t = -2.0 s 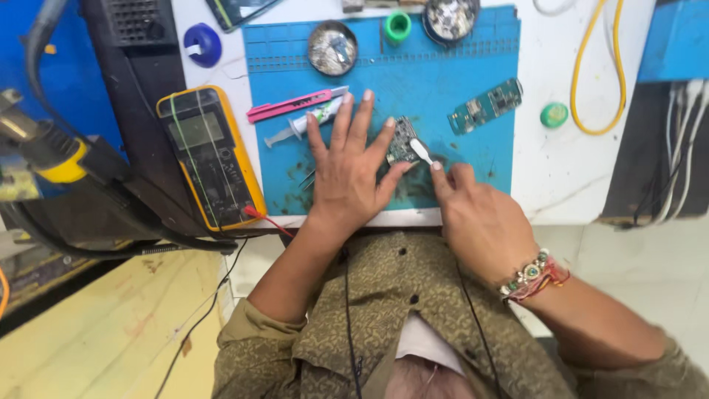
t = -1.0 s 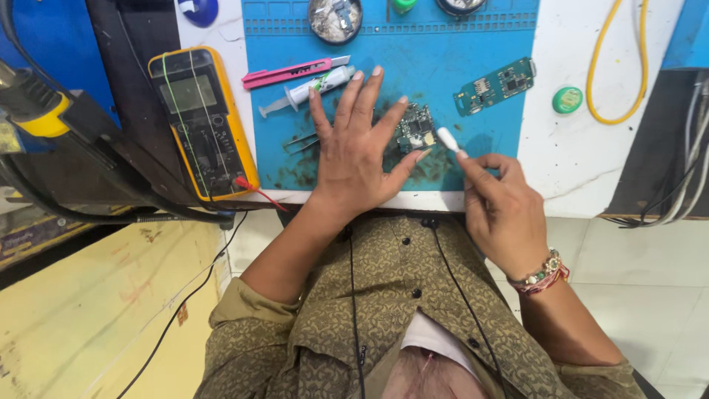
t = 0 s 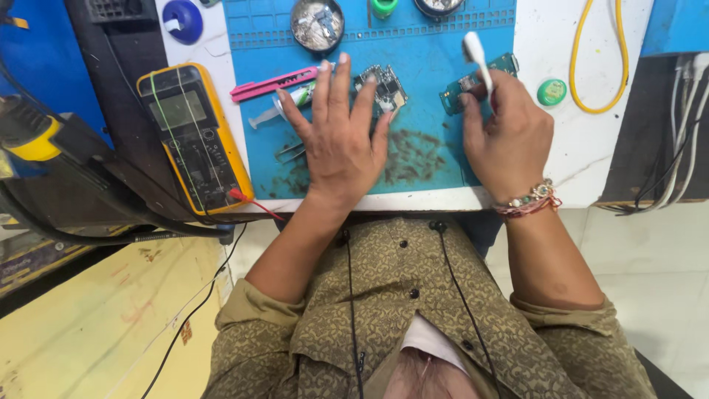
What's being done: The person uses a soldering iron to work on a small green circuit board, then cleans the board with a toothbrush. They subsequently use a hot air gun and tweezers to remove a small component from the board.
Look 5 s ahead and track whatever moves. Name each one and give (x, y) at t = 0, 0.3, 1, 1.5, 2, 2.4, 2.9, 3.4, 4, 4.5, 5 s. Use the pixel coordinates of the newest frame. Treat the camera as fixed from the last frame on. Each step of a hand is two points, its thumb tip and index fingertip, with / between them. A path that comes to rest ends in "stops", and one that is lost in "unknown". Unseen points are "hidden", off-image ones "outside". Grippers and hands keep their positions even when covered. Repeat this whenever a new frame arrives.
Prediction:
white and red toothbrush: (485, 73) (468, 83) (500, 129) (463, 146) (460, 137) (472, 111) (447, 138) (463, 149) (462, 152) (457, 148) (436, 133)
long green circuit board: (476, 85) (471, 88) (432, 136) (423, 134) (426, 135) (421, 135) (408, 136) (405, 133) (406, 132) (409, 130) (403, 126)
left hand: (390, 117)/(370, 85) (394, 130)/(383, 105) (430, 154)/(438, 107) (418, 158)/(420, 132) (419, 157)/(422, 131) (399, 158)/(417, 144) (414, 175)/(415, 142) (412, 173)/(415, 144) stops
right hand: (469, 95)/(483, 84) (464, 104)/(471, 90) (506, 154)/(509, 135) (488, 181)/(464, 153) (486, 173)/(463, 146) (486, 136)/(479, 120) (478, 166)/(454, 144) (489, 183)/(461, 153) (485, 187)/(460, 152) (485, 185)/(460, 155) (471, 182)/(450, 151)

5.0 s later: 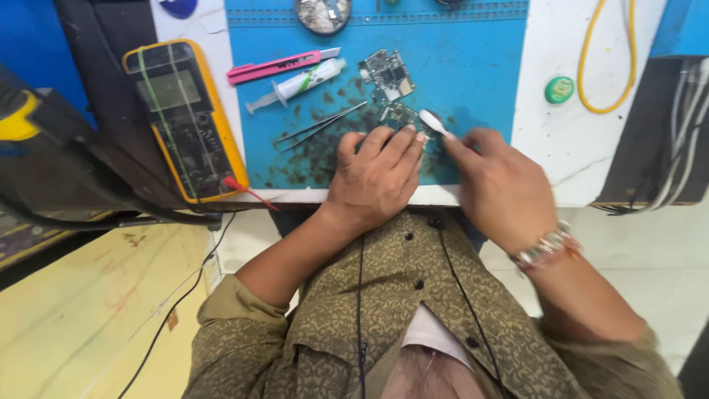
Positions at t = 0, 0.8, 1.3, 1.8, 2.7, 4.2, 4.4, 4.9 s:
white and red toothbrush: (442, 130) (440, 129) (476, 176) (467, 135) (434, 152) (435, 146) (442, 146) (425, 154)
left hand: (416, 165)/(419, 136) (415, 165)/(418, 136) (418, 169)/(419, 139) (431, 167)/(426, 113) (423, 167)/(427, 121) stops
right hand: (474, 181)/(455, 149) (469, 171)/(449, 142) (496, 203)/(486, 183) (477, 144)/(468, 129) (463, 154)/(439, 149) (456, 158)/(434, 147) (463, 155)/(437, 146) (452, 162)/(430, 152)

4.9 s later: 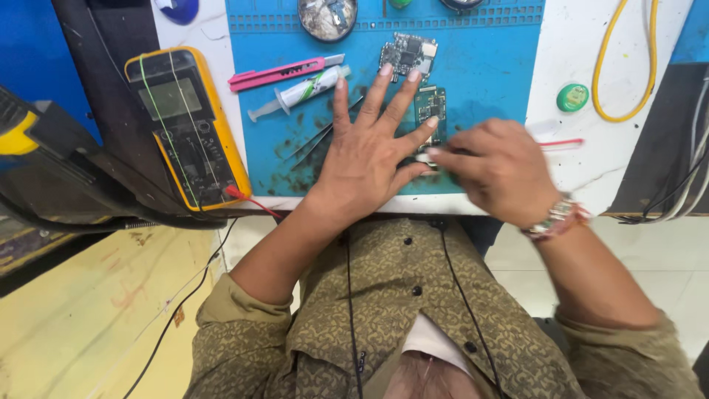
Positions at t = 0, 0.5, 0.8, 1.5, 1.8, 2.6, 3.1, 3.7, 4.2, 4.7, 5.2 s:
white and red toothbrush: (430, 157) (420, 153) (416, 154) (449, 136) (495, 144) (421, 135) (415, 120) (422, 125) (422, 127) (419, 122) (414, 123)
long green circuit board: (430, 124) (425, 120) (425, 119) (430, 120) (426, 121) (427, 122) (424, 112) (425, 108) (424, 109) (423, 108) (423, 115)
left hand: (427, 171)/(433, 123) (428, 170)/(432, 123) (424, 168)/(432, 122) (427, 165)/(432, 119) (428, 169)/(428, 117) (413, 155)/(402, 120) (410, 156)/(401, 118) stops
right hand: (458, 166)/(435, 155) (456, 163)/(433, 153) (453, 166)/(429, 155) (481, 154)/(453, 136) (507, 155)/(497, 143) (436, 147)/(427, 137) (431, 143)/(424, 131) (435, 145)/(424, 131) (434, 149)/(425, 135) (433, 144)/(423, 130) (428, 143)/(419, 127)

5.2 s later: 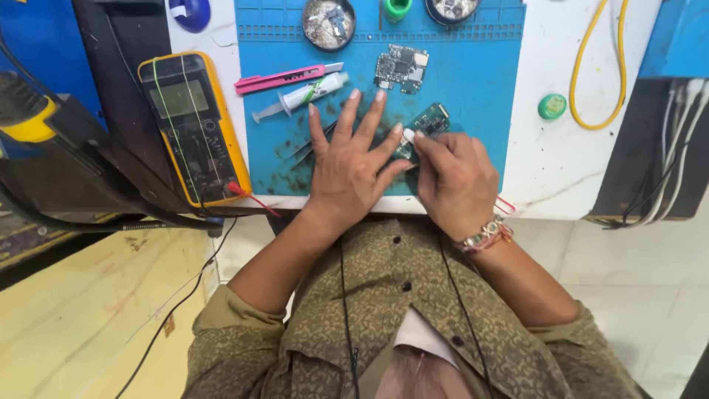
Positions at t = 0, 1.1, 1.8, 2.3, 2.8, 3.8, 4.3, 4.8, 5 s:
white and red toothbrush: (413, 139) (417, 148) (410, 145) (442, 169) (423, 156) (433, 139) (423, 167) (436, 152) (433, 156)
long green circuit board: (421, 132) (420, 132) (417, 136) (422, 149) (424, 147) (422, 147) (425, 152) (419, 158) (419, 162)
left hand: (405, 168)/(397, 133) (407, 169)/(397, 132) (405, 171)/(397, 136) (403, 172)/(406, 133) (405, 171)/(404, 144) stops
right hand: (425, 157)/(418, 142) (427, 162)/(422, 151) (423, 162)/(418, 152) (458, 173)/(449, 164) (453, 167)/(428, 159) (449, 161)/(437, 147) (449, 181)/(437, 162) (446, 174)/(437, 157) (444, 172)/(436, 159)

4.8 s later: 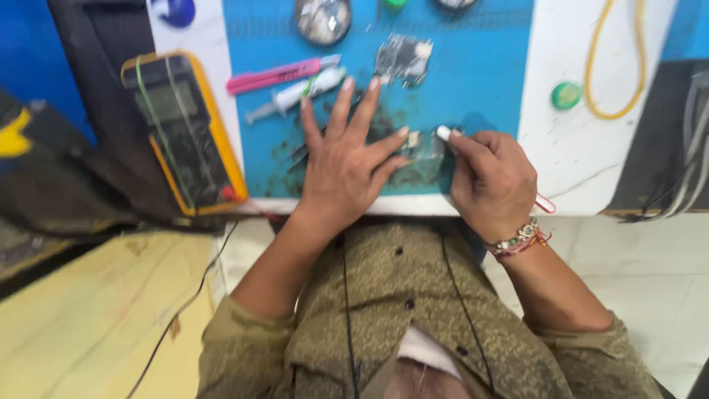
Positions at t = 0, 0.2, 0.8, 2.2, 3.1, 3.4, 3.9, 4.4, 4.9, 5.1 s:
white and red toothbrush: (448, 135) (444, 140) (448, 138) (462, 139) (479, 146) (557, 121) stops
long green circuit board: (429, 143) (429, 147) (426, 133) (429, 124) (431, 134) (435, 135) (416, 117) stops
black and yellow hot air gun: (20, 137) (20, 137) (20, 137) (20, 137) (20, 137) (20, 137) (20, 137) outside (170, 116) (385, 187)
left hand: (408, 156)/(409, 128) (408, 160)/(410, 130) (417, 161)/(410, 119) (421, 150)/(415, 120) (422, 154)/(416, 121) (425, 153)/(409, 116) (384, 183)/(380, 158) (120, 173)/(99, 173) (202, 196)/(159, 190) (317, 223)/(294, 196)
right hand: (459, 158)/(449, 141) (456, 157)/(448, 143) (466, 168)/(450, 145) (478, 169)/(459, 138) (497, 165)/(482, 145) (499, 144)/(503, 134) (446, 120)/(450, 101) (447, 124)/(461, 102) (404, 190)/(399, 187) (359, 217)/(341, 205)

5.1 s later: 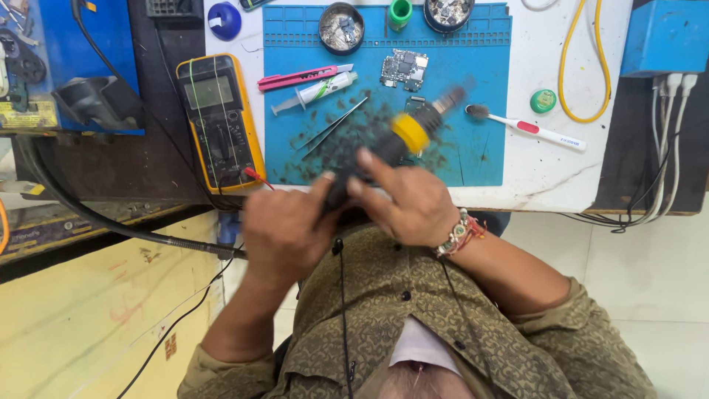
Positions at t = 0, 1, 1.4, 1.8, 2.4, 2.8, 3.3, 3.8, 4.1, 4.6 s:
black and yellow hot air gun: (393, 146) (238, 193) (256, 149) (312, 87) (366, 58) (367, 58) (369, 53) (372, 56) (370, 56) (366, 55)
metal tweezers: (333, 125) (339, 142) (340, 136) (388, 133) (482, 128) (473, 127) (475, 122) (475, 123) (475, 124) (478, 113)
left hand: (334, 203)/(319, 173) (181, 264)/(171, 224) (133, 241)/(160, 183) (273, 104)/(258, 116) (380, 19)/(374, 44) (384, 24)/(379, 48) (389, 25)/(381, 52) (391, 30)/(386, 52) (386, 25)/(381, 48) (381, 21)/(376, 45)
right hand: (369, 201)/(356, 182) (373, 128)/(370, 119) (368, 137)/(368, 128) (498, 97)/(502, 101) (456, 135)/(455, 118) (449, 133)/(454, 122) (451, 128)/(457, 117) (451, 126)/(458, 116) (450, 129)/(456, 117) (458, 114)/(462, 106)

